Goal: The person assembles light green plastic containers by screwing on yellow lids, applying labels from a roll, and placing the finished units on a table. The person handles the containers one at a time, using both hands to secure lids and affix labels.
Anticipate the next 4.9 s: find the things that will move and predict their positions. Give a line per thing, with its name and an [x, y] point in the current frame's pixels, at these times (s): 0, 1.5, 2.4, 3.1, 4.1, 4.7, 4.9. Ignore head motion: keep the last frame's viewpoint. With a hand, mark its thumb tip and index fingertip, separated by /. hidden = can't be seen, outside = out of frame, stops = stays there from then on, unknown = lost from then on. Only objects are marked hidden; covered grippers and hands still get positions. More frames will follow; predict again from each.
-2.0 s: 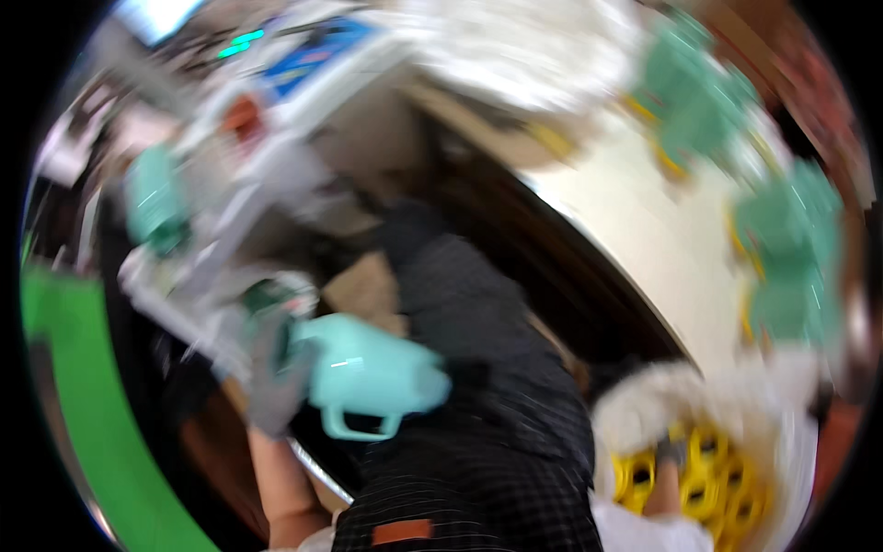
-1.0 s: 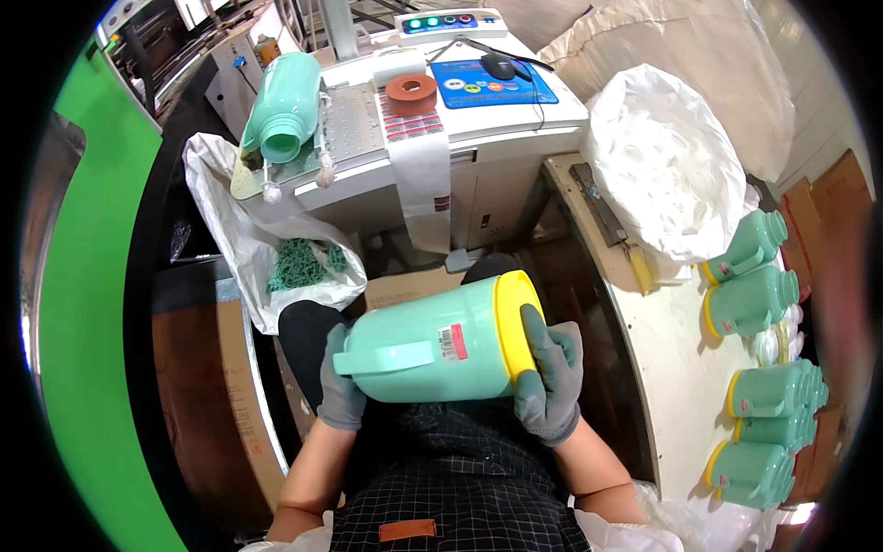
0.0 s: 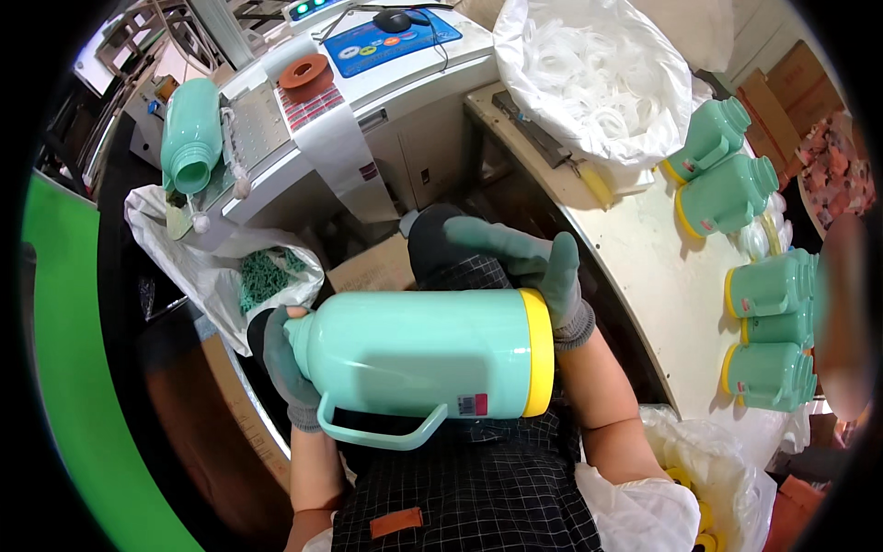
light green plastic jug: [418, 356] [756, 267] [746, 269] stops
round yellow lid: [538, 352] [712, 279] stops
left hand: [280, 327]/[297, 314] [400, 319]/[393, 297] [283, 332]/[264, 328] [268, 352]/[262, 356] [223, 428]/[216, 462] [209, 296]/[186, 309] [205, 316]/[184, 318]
right hand: [585, 226]/[470, 226] [732, 277]/[746, 290] [447, 276]/[446, 252] [438, 267]/[449, 246] [464, 259]/[465, 237] [433, 261]/[445, 239] [436, 263]/[447, 242]

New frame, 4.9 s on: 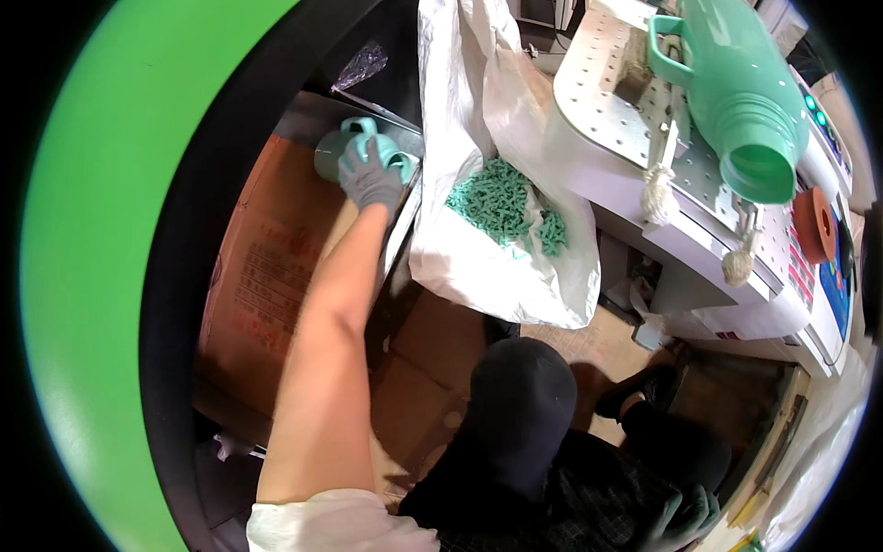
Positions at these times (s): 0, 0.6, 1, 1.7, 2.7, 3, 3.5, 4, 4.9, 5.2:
light green plastic jug: [359, 155] [580, 508] outside outside outside outside outside [585, 542] outside outside
small green plastic sprue: hidden hidden hidden outside [642, 307] hidden hidden hidden hidden hidden
left hand: [396, 164]/[371, 136] [476, 535]/[486, 462] outside outside outside outside outside/[659, 524] outside/[659, 525] outside outside
right hand: [680, 494]/[700, 490] [520, 537]/[653, 511] outside outside [613, 350]/[688, 286] [655, 422]/[669, 415] [771, 538]/[771, 536] [799, 504]/[795, 504] outside outside

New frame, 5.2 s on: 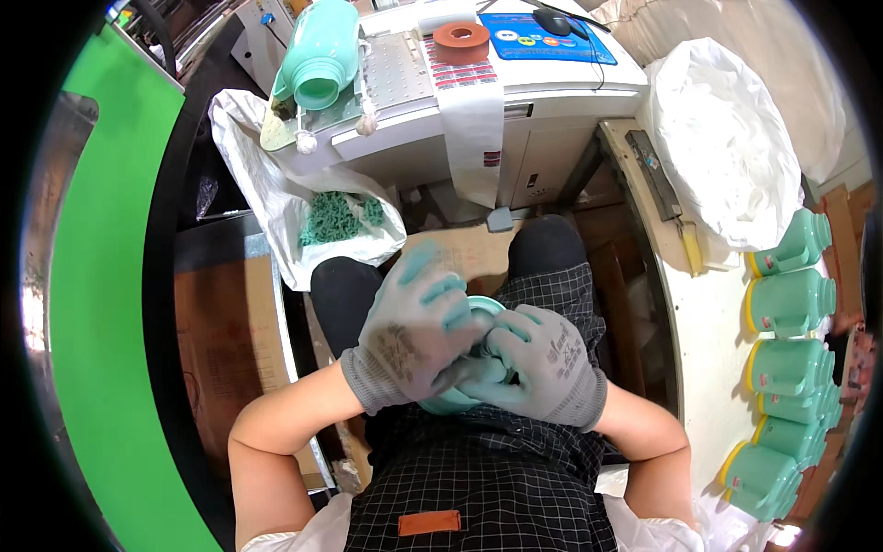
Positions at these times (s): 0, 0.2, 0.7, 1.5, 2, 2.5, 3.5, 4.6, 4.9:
light green plastic jug: [462, 362] [462, 363] [470, 373] [488, 345] [488, 345] [488, 345] [488, 345] [465, 332] [467, 334]
long strip of red barcode labels: [470, 127] [470, 127] [470, 127] [476, 129] [477, 109] [474, 141] [477, 125] stops
small red and white barcode label: hidden hidden hidden [516, 171] [514, 164] [377, 230] [348, 278] stops
small red and white barcode label: hidden hidden hidden [514, 184] [511, 187] [508, 191] [512, 188] [407, 327] [430, 319]
left hand: [472, 358]/[470, 332] [469, 340]/[482, 316] [500, 334]/[511, 317] [474, 189]/[481, 177] [500, 179]/[495, 161] [377, 244]/[369, 244] [499, 198]/[496, 188] [392, 329]/[395, 326] [393, 336]/[372, 328]
right hand: [469, 389]/[482, 359] [469, 378]/[493, 365] [508, 390]/[512, 381] [550, 200]/[558, 176] [515, 186]/[509, 170] [521, 198]/[511, 175] [527, 199]/[518, 173] [520, 417]/[553, 355] [520, 416]/[550, 360]

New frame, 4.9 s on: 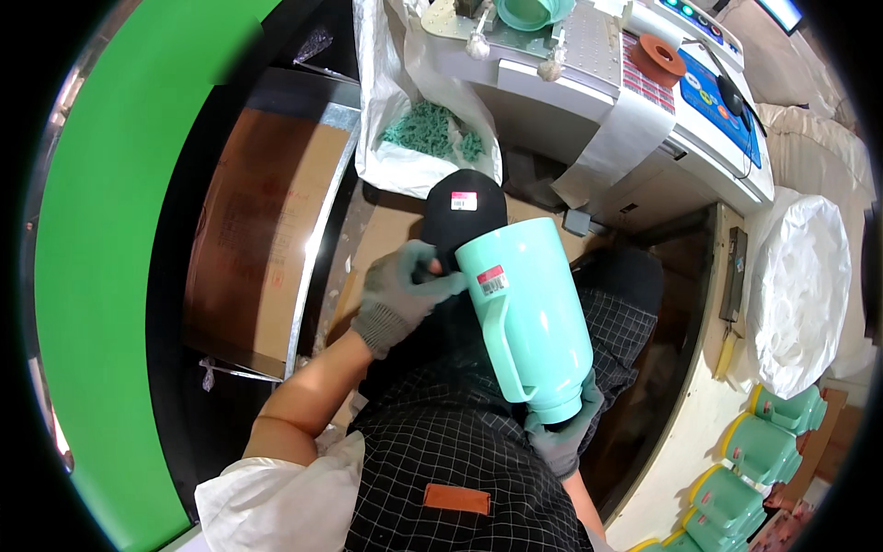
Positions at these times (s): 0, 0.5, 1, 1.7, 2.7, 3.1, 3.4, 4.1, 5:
light green plastic jug: [533, 11] [533, 11] [469, 231] [482, 313] [518, 323] [515, 319] [533, 341] [522, 289] [647, 345]
light green plastic jug: [530, 315] [665, 264] [642, 31] outside outside stops
round yellow lid: hidden hidden hidden hidden outside outside outside [664, 525] [740, 380]
small red and white barcode label: [493, 280] [670, 205] outside hidden hidden hidden hidden hidden hidden
left hand: [463, 280]/[441, 260] [532, 87]/[549, 36] [491, 288]/[480, 187] [500, 309]/[501, 244] [505, 246]/[521, 216] [522, 233]/[539, 206] [535, 253]/[543, 226] [469, 177]/[486, 168] [469, 236]/[482, 250]
right hand: [525, 414]/[580, 377] [662, 375]/[708, 337] [636, 109]/[710, 81] [499, 29]/outside [623, 453]/[641, 449] outside outside [646, 507]/[644, 491] [654, 388]/[677, 348]

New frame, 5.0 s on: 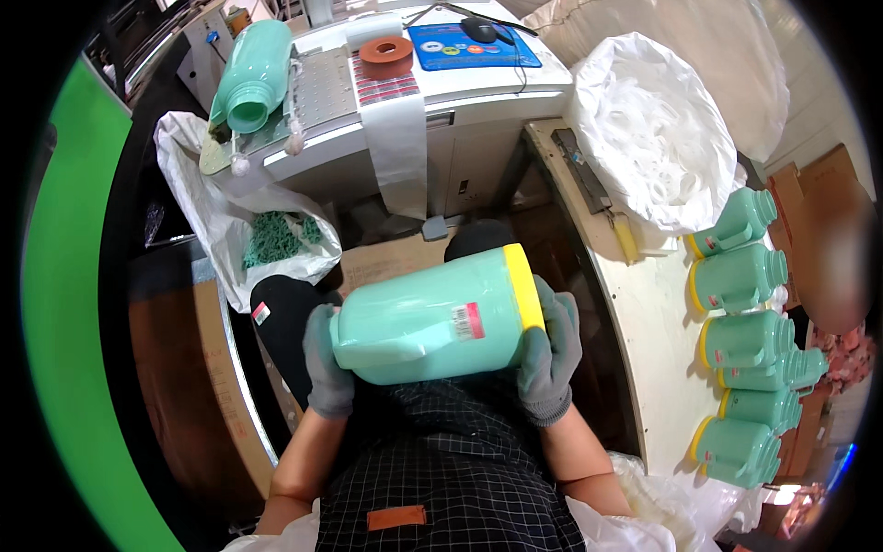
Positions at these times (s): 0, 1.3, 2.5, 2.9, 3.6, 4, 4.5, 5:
light green plastic jug: [430, 322] [738, 399] stops
light green plastic jug: hidden hidden hidden [153, 235] [153, 235] [153, 235] [153, 235] [207, 345]
round yellow lid: [524, 297] [698, 399] stops
long strip of red barcode labels: [396, 141] [396, 141] [407, 127] [413, 123] [436, 135] [432, 164] [420, 164] [392, 141]
left hand: [322, 310]/[339, 314] [467, 361]/[449, 326] [403, 153]/[361, 137] [401, 144]/[369, 145] [432, 189]/[427, 200] [426, 255]/[420, 269] [405, 261]/[394, 257] [202, 338]/[203, 341]
right hand: [526, 335]/[534, 285] [709, 399]/[721, 403] [430, 113]/[459, 77] [380, 81]/[391, 46] [381, 74]/[399, 44] [366, 66]/[389, 34] [396, 140]/[404, 110] [251, 387]/[230, 368]

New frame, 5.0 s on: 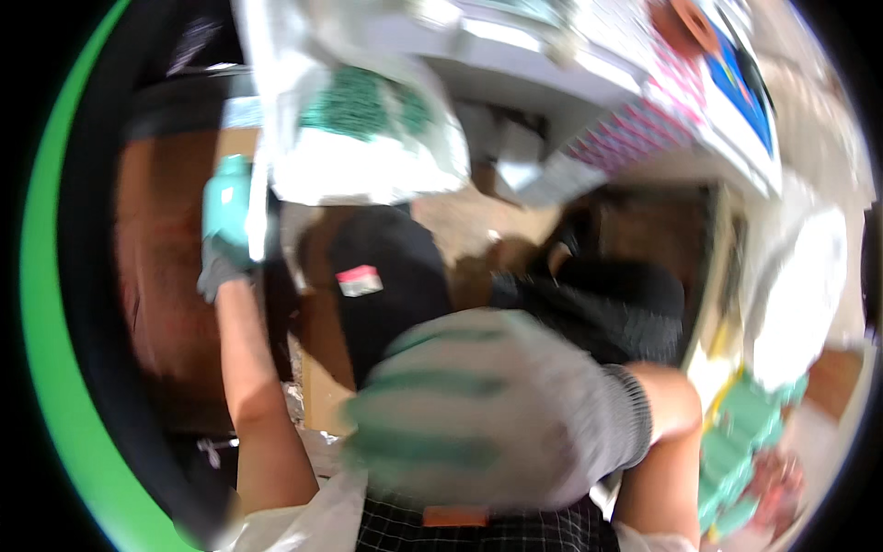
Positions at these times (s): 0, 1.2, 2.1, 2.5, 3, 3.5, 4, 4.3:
light green plastic jug: [230, 214] [622, 507] [549, 521] [570, 524] [624, 483] [626, 457] [601, 477] [589, 467]
small green plastic sprue: hidden [586, 474] [737, 465] hidden hidden hidden hidden hidden
left hand: [226, 204]/[226, 205] [571, 497]/[636, 431] [566, 486]/[599, 435] [541, 503]/[575, 456] [577, 442]/[628, 398] [565, 429]/[632, 366] [584, 442]/[593, 435] [597, 408]/[607, 378]
right hand: [434, 507]/[377, 460] [594, 470]/[609, 443] [738, 474]/[742, 451] [540, 316]/[580, 240] [777, 348]/[769, 352] [649, 389]/[654, 372] [549, 446]/[575, 408] [539, 429]/[561, 398]

